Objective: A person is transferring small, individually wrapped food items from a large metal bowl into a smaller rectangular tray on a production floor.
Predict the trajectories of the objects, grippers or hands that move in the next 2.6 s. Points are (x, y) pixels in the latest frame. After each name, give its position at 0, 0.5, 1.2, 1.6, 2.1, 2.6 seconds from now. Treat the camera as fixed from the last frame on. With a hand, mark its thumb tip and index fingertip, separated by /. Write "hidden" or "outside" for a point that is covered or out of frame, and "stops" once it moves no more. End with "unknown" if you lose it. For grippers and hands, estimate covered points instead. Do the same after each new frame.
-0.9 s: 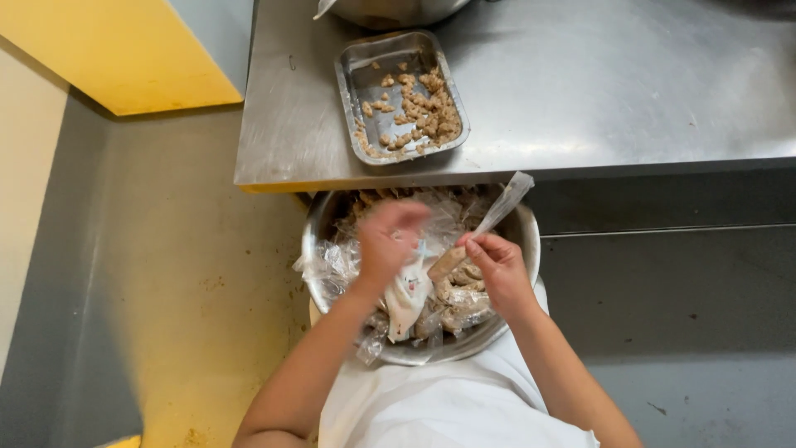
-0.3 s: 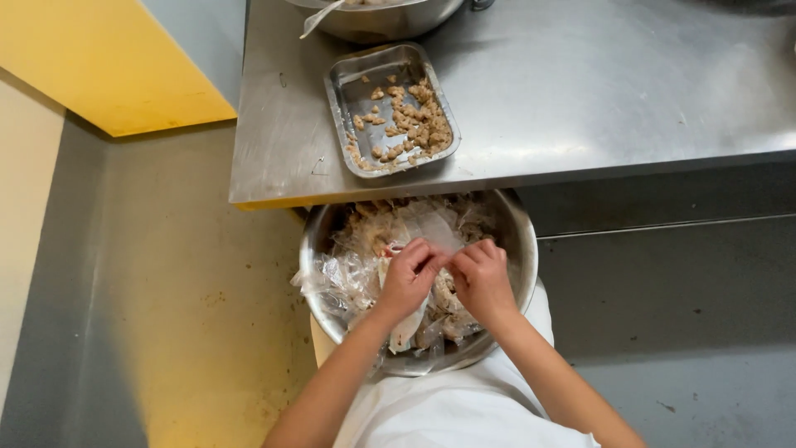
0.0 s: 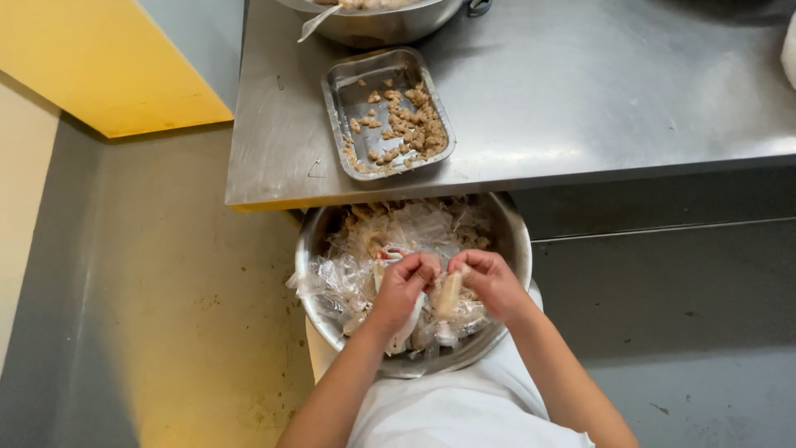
small food piece in clear plastic wrapper: (448, 291) (448, 293) (451, 305) (447, 318) hidden hidden
white plastic bag with red and blue print: (398, 309) (398, 309) (398, 309) (408, 305) (431, 306) (433, 309)
left hand: (435, 264)/(438, 274) (438, 275)/(442, 275) (439, 300)/(440, 297) (412, 284)/(409, 278) (447, 307)/(434, 277) (441, 285)/(440, 296)
right hand: (448, 266)/(447, 269) (445, 276)/(445, 273) (455, 299)/(445, 294) (443, 290)/(437, 291) (438, 300)/(434, 308) (435, 304)/(438, 313)

